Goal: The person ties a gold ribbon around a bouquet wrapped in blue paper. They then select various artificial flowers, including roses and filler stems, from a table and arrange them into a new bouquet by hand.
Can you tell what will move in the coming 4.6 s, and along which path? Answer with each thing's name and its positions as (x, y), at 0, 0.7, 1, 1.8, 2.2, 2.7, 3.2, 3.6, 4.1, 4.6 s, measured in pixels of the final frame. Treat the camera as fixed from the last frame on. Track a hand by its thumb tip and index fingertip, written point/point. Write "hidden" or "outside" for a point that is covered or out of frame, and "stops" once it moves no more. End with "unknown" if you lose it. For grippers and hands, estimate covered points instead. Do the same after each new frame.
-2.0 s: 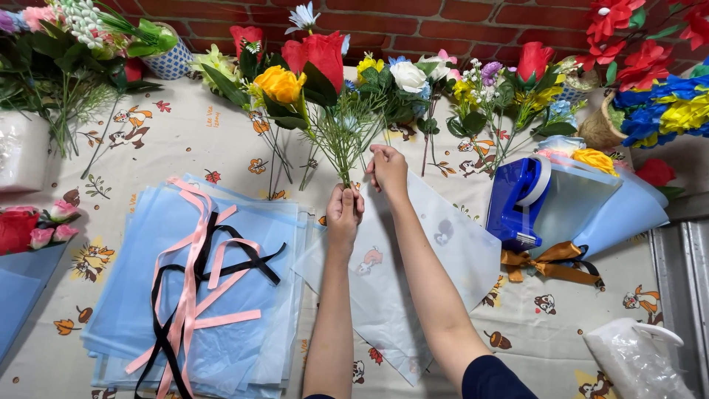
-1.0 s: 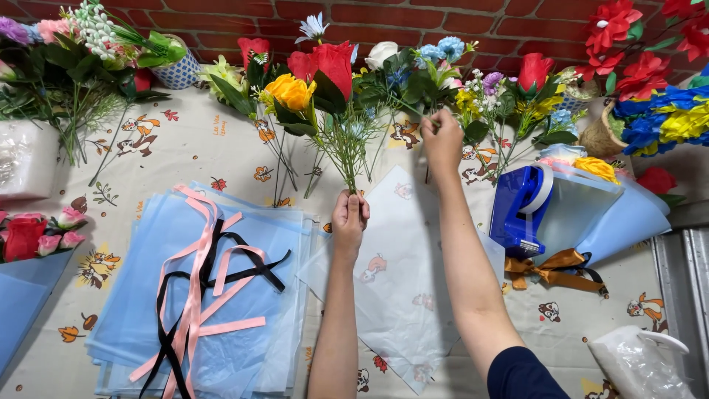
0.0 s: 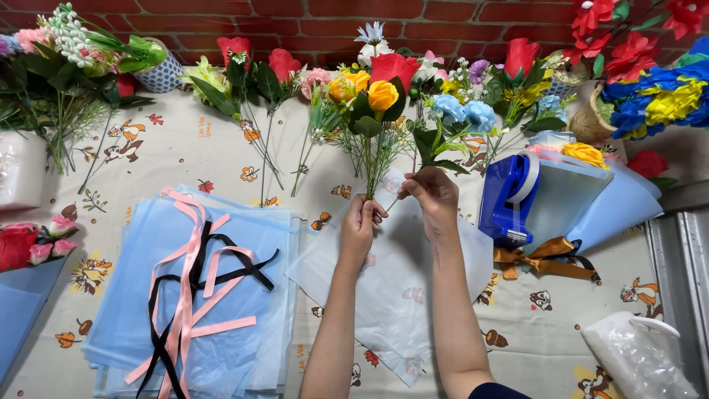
red rose bunch with blue daisies and fern: (381, 113) (395, 120) (388, 120) (391, 122) (408, 125) (410, 123) (380, 117) (351, 117) (329, 120) (341, 129)
yellow rose stem: (364, 109) (365, 117) (350, 109) (359, 114) (389, 116) (408, 121) (465, 111) (408, 153) (378, 196) (378, 193)
light blue carnation stem: (448, 133) (444, 128) (464, 125) (438, 124) (431, 137) (455, 136) (500, 143) (436, 149) (395, 190) (380, 192)
left hand: (368, 201)/(377, 209) (385, 206)/(393, 219) (382, 204)/(390, 214) (389, 206)/(394, 214) (395, 210)/(398, 213) (395, 208)/(400, 212) (373, 201)/(383, 209) (363, 201)/(372, 211) (353, 200)/(364, 208) (363, 207)/(374, 218)
right hand: (407, 180)/(412, 178) (406, 178)/(413, 179) (423, 174)/(427, 175) (413, 179)/(417, 179) (398, 182)/(410, 178) (406, 181)/(411, 182) (429, 175)/(433, 175) (412, 205)/(419, 201) (394, 237)/(403, 241) (408, 206)/(404, 208)

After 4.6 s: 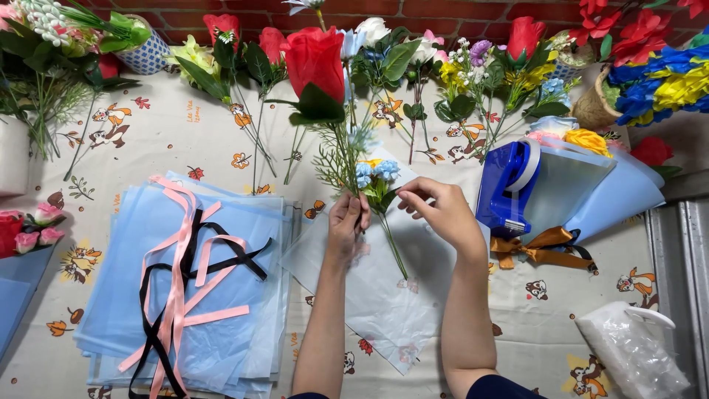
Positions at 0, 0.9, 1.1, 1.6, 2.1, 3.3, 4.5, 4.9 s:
red rose bunch with blue daisies and fern: (332, 113) (385, 112) (387, 112) (368, 113) (376, 112) (426, 108) (363, 104) (361, 104)
left hand: (355, 195)/(366, 206) (375, 200)/(391, 196) (374, 197)/(392, 200) (369, 195)/(385, 198) (368, 198)/(384, 204) (384, 207)/(397, 221) (372, 198)/(384, 215) (374, 197)/(386, 214)
right hand: (400, 195)/(397, 197) (384, 188)/(387, 182) (384, 188)/(390, 184) (382, 195)/(385, 192) (380, 198)/(385, 188) (392, 192)/(393, 186) (382, 189)/(386, 177) (386, 193)/(393, 173)

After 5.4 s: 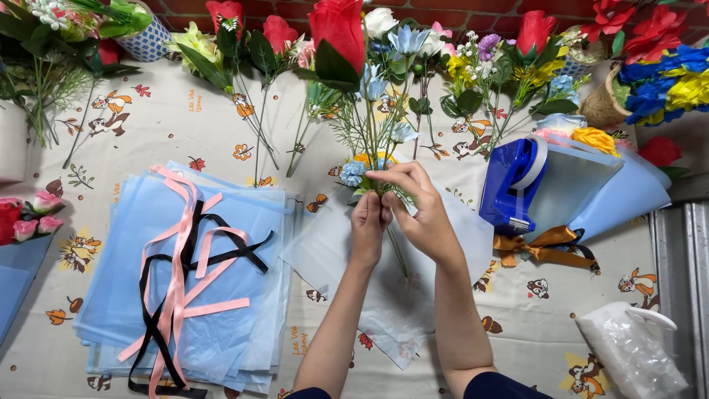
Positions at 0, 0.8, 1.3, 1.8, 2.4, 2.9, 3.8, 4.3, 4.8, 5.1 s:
red rose bunch with blue daisies and fern: (359, 95) (284, 98) (282, 97) (385, 92) (383, 94) (416, 99) (393, 99) (433, 107) (357, 99) (375, 99)
light blue carnation stem: (360, 181) (370, 184) (399, 159) (483, 155) (470, 161) (455, 142) (459, 131) (487, 117) (445, 85) (456, 91)
left hand: (373, 191)/(386, 207) (322, 187)/(340, 197) (319, 187)/(337, 196) (367, 189)/(381, 204) (377, 193)/(392, 209) (390, 200)/(404, 214) (386, 195)/(400, 211) (399, 203)/(411, 217) (380, 192)/(391, 207) (383, 195)/(396, 208)
right hand: (390, 194)/(370, 174) (378, 229)/(395, 227) (395, 201)/(399, 203) (425, 185)/(425, 187) (423, 174)/(426, 176) (418, 168)/(422, 177) (403, 181)/(417, 180) (426, 171)/(440, 174) (410, 174)/(417, 162) (397, 182)/(400, 181)

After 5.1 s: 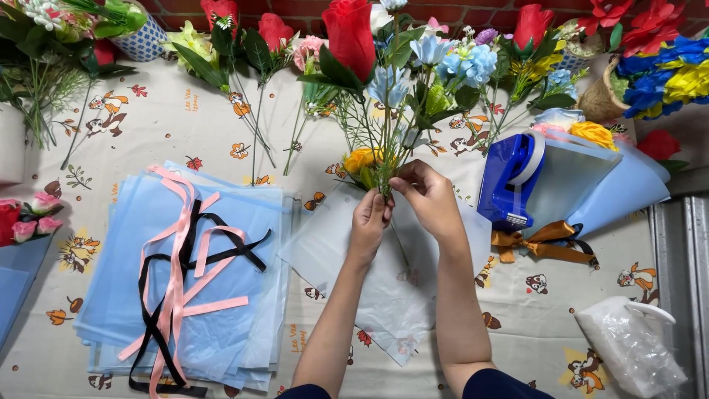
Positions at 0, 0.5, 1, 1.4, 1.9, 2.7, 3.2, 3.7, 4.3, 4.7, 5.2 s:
red rose bunch with blue daisies and fern: (370, 95) (401, 97) (355, 99) (362, 97) (363, 96) (372, 94) (370, 94) (334, 95) (298, 96) (355, 94) (370, 96)
yellow rose stem: (367, 172) (367, 172) (367, 172) (367, 172) (367, 172) (367, 172) (367, 172) (367, 172) (388, 150) (483, 182) (443, 153)
light blue carnation stem: (452, 86) (466, 99) (420, 88) (438, 77) (518, 111) (423, 94) (413, 90) (367, 88) (325, 91) (380, 91) (412, 96)
left hand: (380, 192)/(392, 205) (387, 197)/(402, 202) (383, 199)/(398, 207) (375, 189)/(392, 198) (368, 187)/(384, 193) (372, 195)/(385, 194) (380, 196)/(386, 190) (358, 190)/(371, 192) (340, 187)/(354, 188) (371, 190)/(383, 193) (380, 193)/(390, 193)
right hand: (393, 178)/(396, 178) (392, 183)/(399, 178) (387, 190)/(391, 190) (391, 179)/(394, 173) (408, 192)/(414, 197) (382, 180)/(393, 176) (385, 179)/(391, 182) (418, 171)/(409, 176) (399, 189)/(400, 188) (415, 183)/(419, 185) (416, 183)/(428, 175)

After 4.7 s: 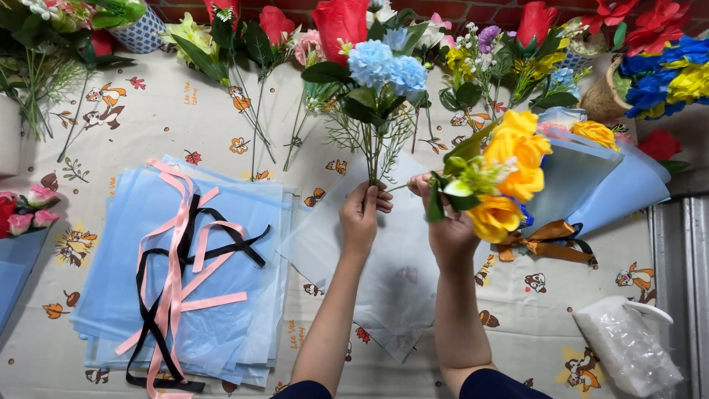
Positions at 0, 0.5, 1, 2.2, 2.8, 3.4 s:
red rose bunch with blue daisies and fern: (357, 89) (372, 92) (397, 92) (411, 87) (355, 87) (360, 86)
yellow rose stem: (485, 180) (445, 149) (442, 132) (413, 127) (332, 114) (364, 124)
light blue carnation stem: (382, 86) (414, 92) (446, 88) (462, 97) (378, 89) (407, 90)
left hand: (372, 186)/(384, 190) (381, 189)/(391, 189) (390, 193)/(397, 191) (396, 198)/(400, 191) (380, 189)/(392, 195) (375, 199)/(380, 188)
right hand: (417, 180)/(420, 181) (418, 180)/(430, 172) (413, 169)/(423, 159) (399, 165)/(402, 167) (398, 176)/(406, 158) (370, 183)/(377, 176)

